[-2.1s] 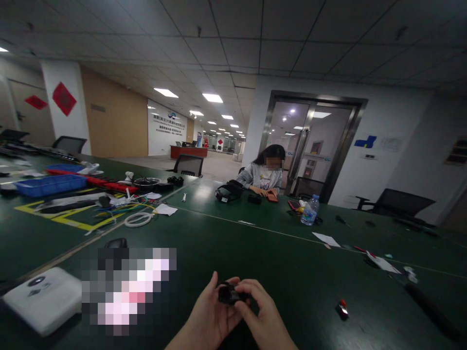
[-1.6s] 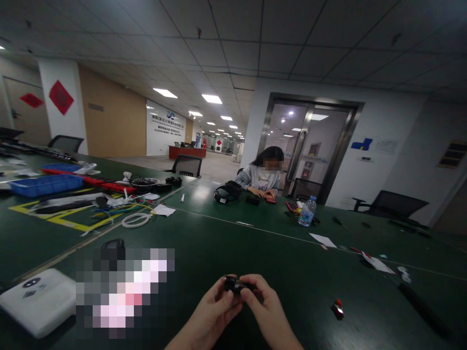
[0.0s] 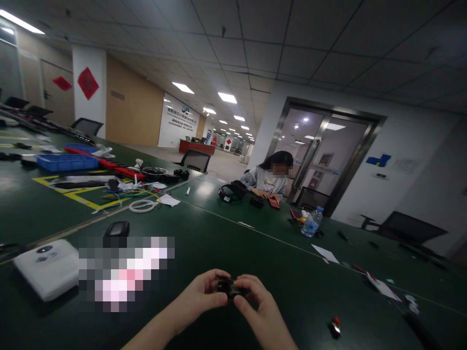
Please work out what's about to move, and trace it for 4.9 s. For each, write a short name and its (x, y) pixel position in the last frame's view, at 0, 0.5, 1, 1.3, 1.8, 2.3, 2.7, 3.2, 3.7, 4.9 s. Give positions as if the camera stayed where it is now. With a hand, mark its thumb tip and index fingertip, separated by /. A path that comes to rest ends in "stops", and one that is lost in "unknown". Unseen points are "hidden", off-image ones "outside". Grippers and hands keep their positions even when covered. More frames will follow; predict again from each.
black opened computer mouse: (227, 288) (228, 285) (225, 277) (225, 274) (227, 274) (227, 276) (230, 282) (229, 287) (231, 292) (219, 313)
small grey mouse part: (233, 290) (239, 284) (249, 278) (251, 282) (251, 283) (250, 283) (243, 280) (234, 291) (235, 294) (221, 315)
left hand: (230, 300)/(232, 279) (228, 297)/(231, 277) (224, 285)/(226, 270) (223, 280)/(224, 265) (223, 284)/(224, 266) (224, 287)/(224, 267) (228, 294)/(227, 271) (229, 298)/(229, 275) (229, 299)/(230, 280) (210, 320)/(221, 304)
right hand: (237, 297)/(233, 287) (242, 287)/(238, 279) (250, 280)/(248, 272) (253, 280)/(246, 276) (253, 277)/(246, 278) (252, 280)/(247, 276) (245, 287)/(242, 277) (238, 299)/(232, 288) (238, 303)/(233, 283) (229, 333)/(227, 303)

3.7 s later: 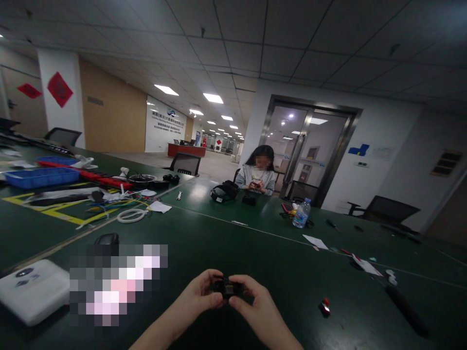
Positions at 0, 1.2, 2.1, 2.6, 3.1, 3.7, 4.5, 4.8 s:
black opened computer mouse: (225, 288) (216, 310) stops
small grey mouse part: (229, 290) (218, 312) stops
left hand: (223, 295)/(224, 277) (207, 318)/(217, 302) (203, 321)/(216, 299) stops
right hand: (233, 298)/(227, 279) (227, 327)/(223, 300) (225, 327)/(223, 300) (225, 326)/(222, 301) (226, 325)/(221, 304) (227, 322)/(221, 303) (224, 326)/(220, 305) (222, 326)/(217, 307)

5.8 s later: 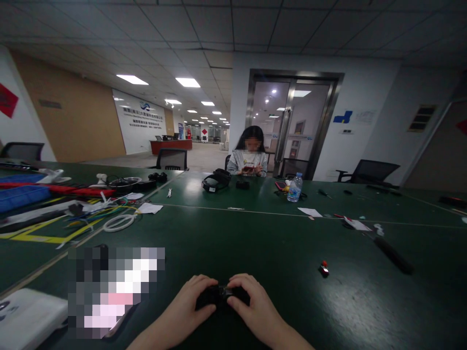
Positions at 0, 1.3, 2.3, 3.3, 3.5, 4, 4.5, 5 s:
small grey mouse part: (227, 293) (248, 268) (252, 266) (251, 267) (253, 266) (259, 277) (261, 278) (247, 285)
right hand: (231, 301)/(227, 291) (252, 270)/(247, 263) (257, 267)/(251, 259) (255, 268)/(249, 261) (255, 267)/(251, 261) (259, 279)/(257, 276) (264, 281)/(262, 274) (246, 291)/(246, 285)

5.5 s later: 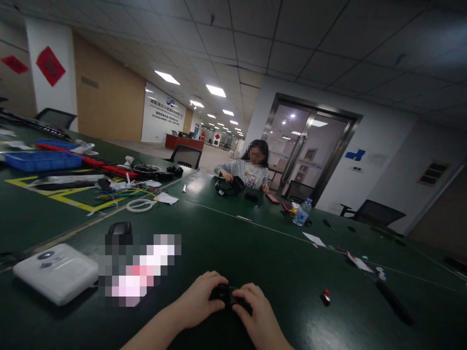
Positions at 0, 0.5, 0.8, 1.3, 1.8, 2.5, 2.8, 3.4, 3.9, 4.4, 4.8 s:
left hand: (222, 307)/(231, 288) (222, 305)/(231, 287) (222, 308)/(231, 284) (222, 305)/(232, 287) (220, 305)/(231, 286) (221, 308)/(235, 298) (222, 307)/(236, 299) (217, 304)/(229, 286) stops
right hand: (237, 307)/(229, 299) (240, 309)/(235, 290) (240, 312)/(235, 287) (238, 315)/(235, 287) (236, 314)/(233, 289) (238, 309)/(233, 287) (237, 308)/(233, 288) (239, 310)/(234, 287) (237, 314)/(232, 292) (235, 311)/(230, 298) (235, 310)/(231, 299)

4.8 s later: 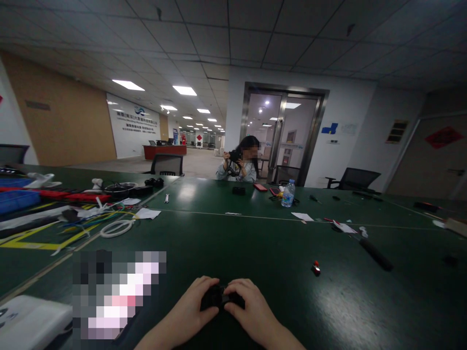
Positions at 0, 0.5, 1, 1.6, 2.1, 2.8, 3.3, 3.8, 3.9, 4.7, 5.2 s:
small grey mouse part: (225, 298) (224, 299) (223, 300) (224, 296) (245, 277) (256, 274) (255, 278) (226, 295) stops
right hand: (228, 307)/(223, 298) (227, 310)/(222, 298) (227, 311)/(221, 298) (227, 306)/(221, 295) (246, 282)/(241, 274) (257, 270)/(252, 271) (256, 276)/(251, 274) (228, 304)/(221, 294) (226, 305)/(219, 296) (226, 309)/(221, 299) (229, 308)/(222, 295)

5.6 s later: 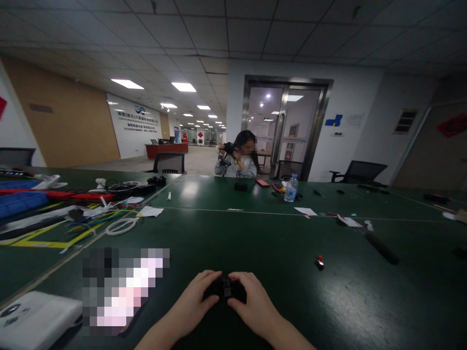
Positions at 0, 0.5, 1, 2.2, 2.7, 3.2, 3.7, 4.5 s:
black opened computer mouse: (224, 289) (226, 285) (226, 282) (227, 283) (226, 283) (227, 279) (225, 278) (224, 277)
small grey mouse part: (228, 291) (227, 286) (228, 282) (229, 285) (229, 286) (240, 273) (256, 265) (256, 260)
left hand: (213, 299)/(224, 275) (215, 295)/(222, 274) (223, 291)/(222, 268) (225, 293)/(225, 273) (225, 294)/(225, 272) (223, 290)/(223, 272) (221, 289)/(222, 270) (219, 285)/(221, 268)
right hand: (233, 304)/(228, 279) (233, 298)/(230, 275) (233, 293)/(229, 277) (232, 294)/(227, 280) (232, 294)/(226, 283) (241, 277)/(237, 270) (258, 265)/(258, 255) (258, 261)/(257, 254)

